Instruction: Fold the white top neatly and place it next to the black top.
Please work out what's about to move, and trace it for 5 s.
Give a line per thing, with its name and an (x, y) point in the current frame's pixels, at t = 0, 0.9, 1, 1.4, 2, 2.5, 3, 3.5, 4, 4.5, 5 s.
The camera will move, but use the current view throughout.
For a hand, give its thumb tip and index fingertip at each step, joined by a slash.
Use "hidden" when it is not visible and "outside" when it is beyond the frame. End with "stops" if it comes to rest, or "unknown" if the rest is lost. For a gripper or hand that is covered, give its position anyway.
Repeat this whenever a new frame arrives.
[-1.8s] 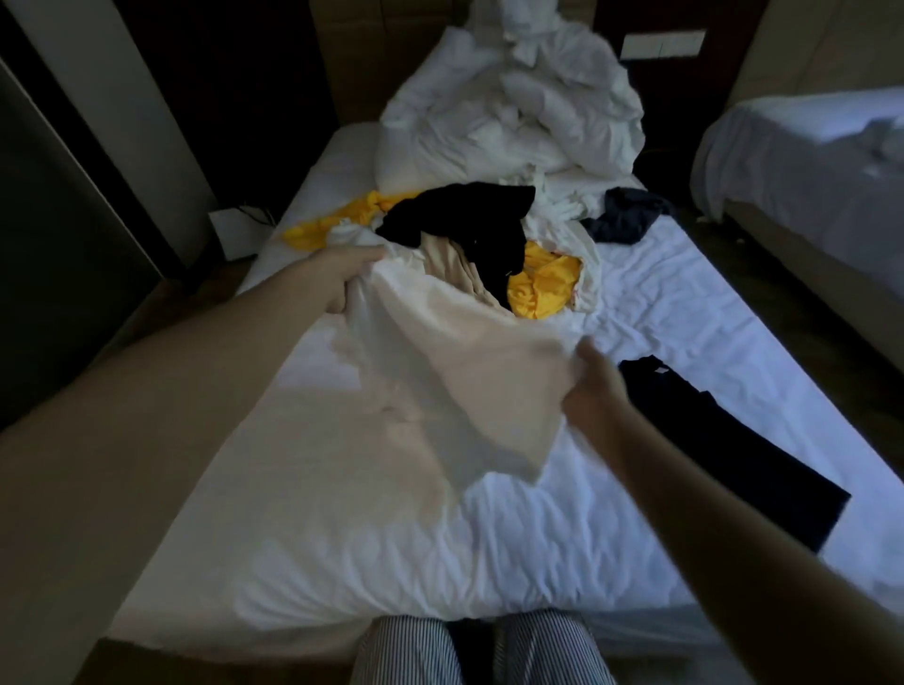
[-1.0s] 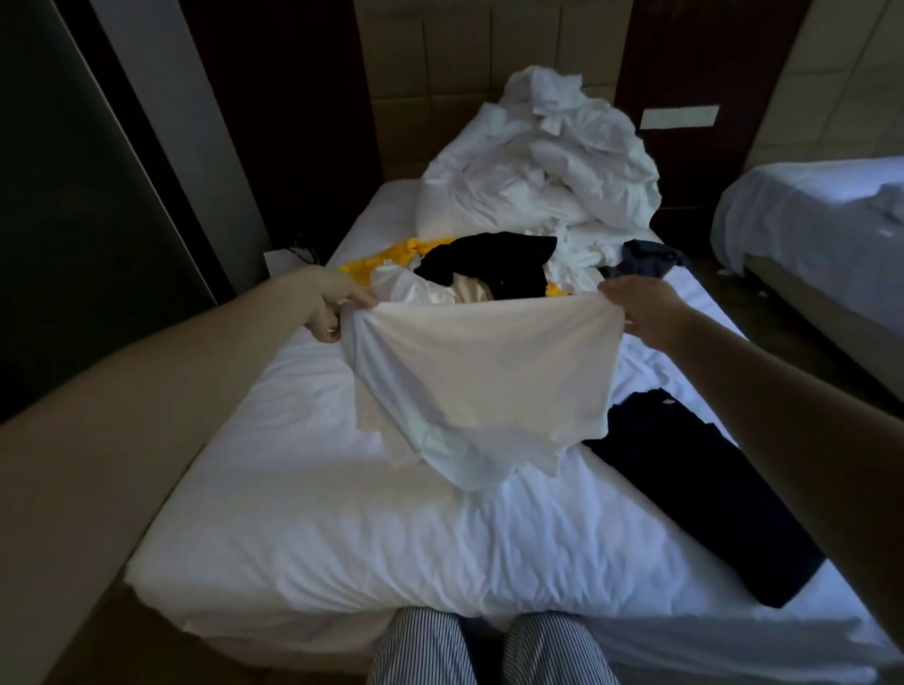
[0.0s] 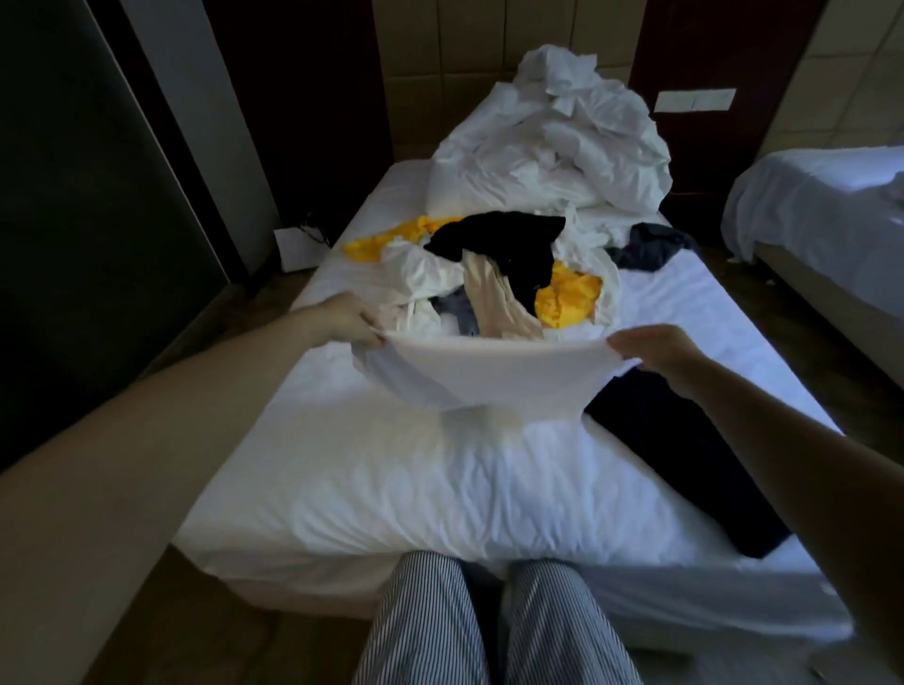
white top: (492, 379) (482, 409) (481, 402) (484, 412) (482, 416) (482, 419) (490, 416) (586, 382) (711, 416) (697, 453) (694, 455)
left hand: (384, 343)/(387, 335) (400, 359)/(396, 364) (404, 350)/(401, 353) (450, 376)/(442, 356) (421, 396)/(385, 386) (437, 412)/(422, 423) (430, 413)/(432, 405) (519, 365)/(519, 356) (656, 370)/(653, 361) (627, 391)/(619, 380) (629, 385)/(617, 376)
right hand: (609, 339)/(609, 340) (568, 352)/(566, 355) (561, 346)/(558, 349) (498, 379)/(500, 370) (544, 401)/(568, 388) (524, 410)/(534, 420) (535, 410)/(539, 411) (651, 392)/(650, 376) (782, 452)/(796, 437) (772, 482)/(779, 484) (785, 495)/(807, 497)

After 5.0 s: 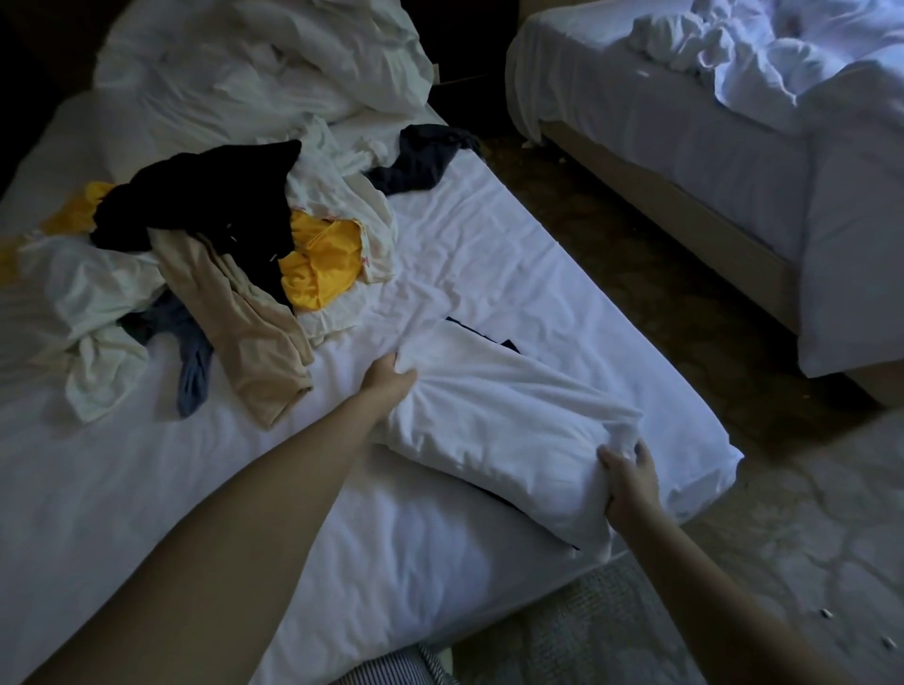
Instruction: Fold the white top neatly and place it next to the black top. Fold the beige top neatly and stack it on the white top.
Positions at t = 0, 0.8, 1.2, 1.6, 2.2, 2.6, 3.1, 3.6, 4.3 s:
beige printed T-shirt: (240, 325) (240, 325) (240, 325) (240, 325) (250, 385) (237, 478) (232, 554) (247, 607) (240, 524)
left hand: (416, 367)/(404, 355) (462, 369)/(450, 340) (394, 378)/(394, 360) (296, 394)/(283, 361) (291, 488)/(304, 465) (269, 626)/(270, 635) (201, 615)/(230, 599) (143, 635)/(145, 654) (271, 588)/(278, 578)
right hand: (599, 446)/(620, 432) (519, 415)/(540, 386) (410, 406)/(420, 376) (329, 410)/(342, 385) (277, 497)/(265, 474) (284, 632)/(289, 619) (243, 661)/(217, 672) (296, 538)/(285, 531) (312, 499)/(337, 489)

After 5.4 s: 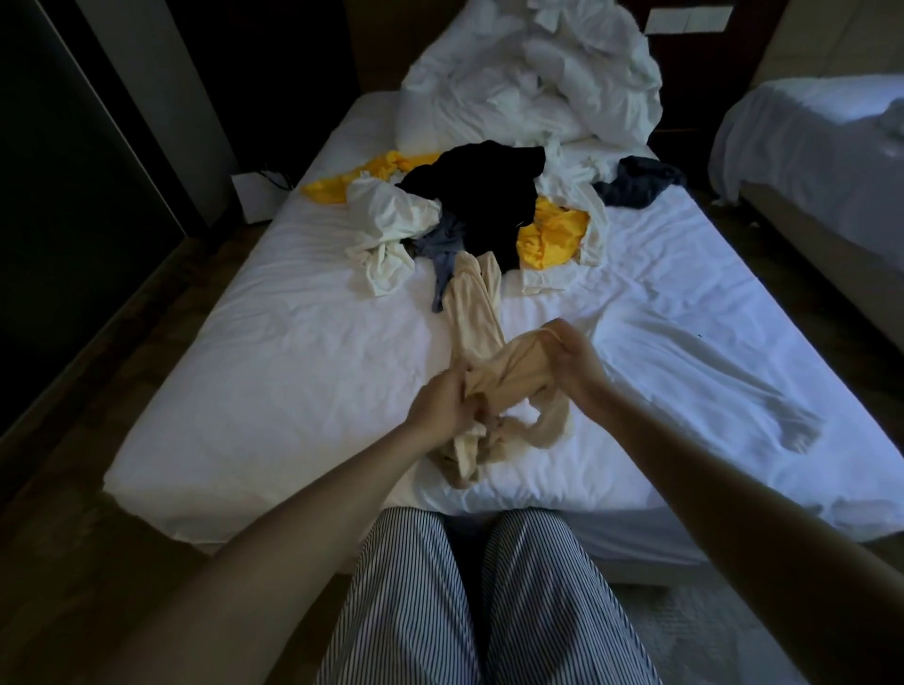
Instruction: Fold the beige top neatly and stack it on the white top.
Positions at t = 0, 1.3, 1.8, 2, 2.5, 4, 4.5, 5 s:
beige printed T-shirt: (494, 374) (490, 285) (490, 323) (488, 308) (496, 127) (485, 178) (471, 365) (464, 383)
left hand: (481, 393)/(475, 375) (397, 202)/(384, 242) (403, 235)/(378, 253) (386, 252)/(366, 246) outside (352, 91)/(330, 102) (353, 410)/(341, 396) (357, 347)/(358, 362)
right hand: (545, 338)/(533, 351) (651, 199)/(634, 205) (603, 280)/(585, 242) (607, 228)/(604, 213) outside (627, 78)/(625, 91) (588, 370)/(589, 380) (573, 319)/(565, 333)

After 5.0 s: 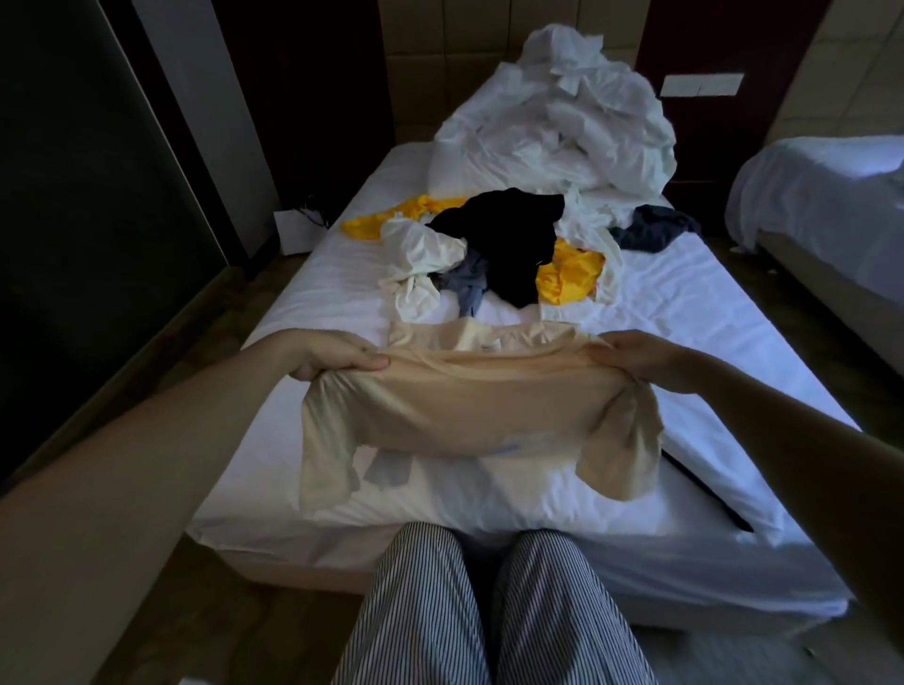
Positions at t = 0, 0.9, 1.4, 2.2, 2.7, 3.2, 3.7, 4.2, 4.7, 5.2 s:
beige printed T-shirt: (483, 403) (484, 400) (484, 396) (501, 387) (498, 377) (474, 357) (488, 294) (483, 306) (482, 232) (474, 428)
left hand: (390, 362)/(390, 377) (421, 319)/(420, 323) (444, 319)/(437, 311) (486, 353)/(473, 345) (485, 333)/(468, 333) (465, 300)/(455, 308) (420, 230)/(416, 237) (415, 256)/(399, 242) (389, 192)/(386, 199) (382, 414)/(363, 396)
right hand: (585, 346)/(578, 359) (544, 324)/(547, 331) (533, 322)/(540, 320) (490, 419)/(498, 417) (472, 410)/(474, 403) (475, 385)/(472, 378) (586, 240)/(584, 245) (573, 265)/(572, 264) (580, 203)/(582, 210) (569, 418)/(569, 420)

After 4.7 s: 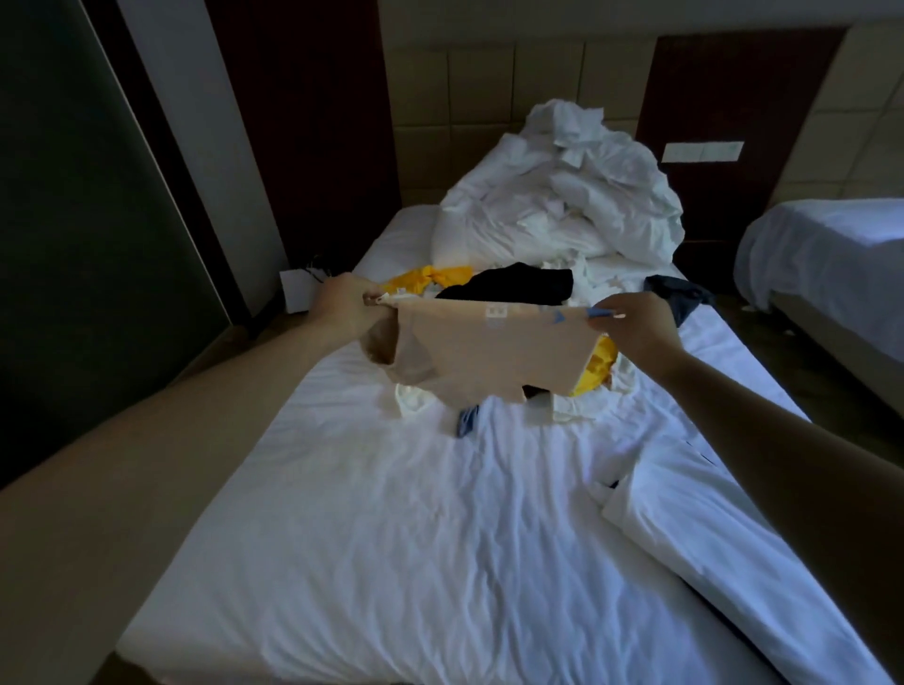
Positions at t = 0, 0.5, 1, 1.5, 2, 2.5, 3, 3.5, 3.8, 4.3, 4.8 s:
beige printed T-shirt: (487, 347) (480, 596) (478, 527) (477, 522) (480, 528) (479, 529) (495, 525) (685, 506) (777, 539) (762, 550) (753, 559)
left hand: (385, 304)/(383, 310) (372, 563)/(348, 546) (394, 460)/(383, 453) (472, 509)/(476, 491) (400, 495)/(363, 476) (432, 531)/(417, 525) (434, 525)/(442, 515) (607, 476)/(601, 453) (691, 493)/(668, 466) (684, 495)/(654, 466) (727, 532)/(726, 502)
right hand: (597, 319)/(600, 324) (594, 575)/(593, 575) (568, 472)/(563, 470) (479, 519)/(470, 489) (553, 510)/(568, 498) (527, 533)/(545, 542) (557, 541)/(545, 527) (763, 540)/(758, 517) (845, 605)/(847, 585) (810, 630)/(818, 611) (729, 554)/(744, 529)

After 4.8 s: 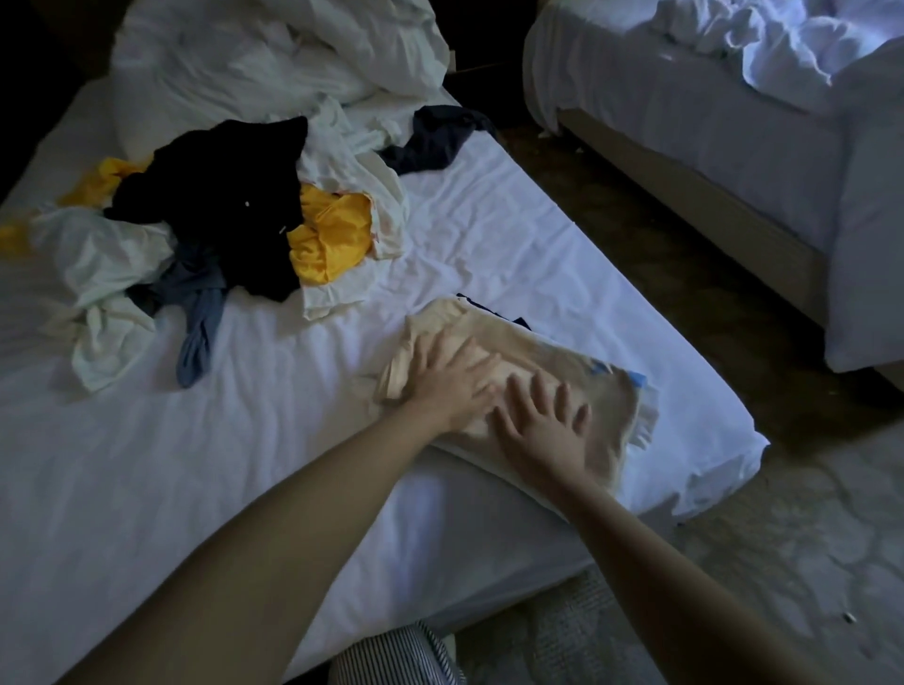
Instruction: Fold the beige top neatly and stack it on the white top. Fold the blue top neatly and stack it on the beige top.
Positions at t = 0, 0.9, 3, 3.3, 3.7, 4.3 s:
blue top: (195, 301) (195, 301) (233, 414) (213, 515) (217, 548) (214, 427)
left hand: (497, 377)/(497, 345) (281, 344)/(293, 338) outside outside outside outside
right hand: (495, 403)/(511, 368) (336, 363)/(342, 344) (449, 491)/(480, 459) (252, 525)/(253, 459) outside (190, 341)/(192, 335)

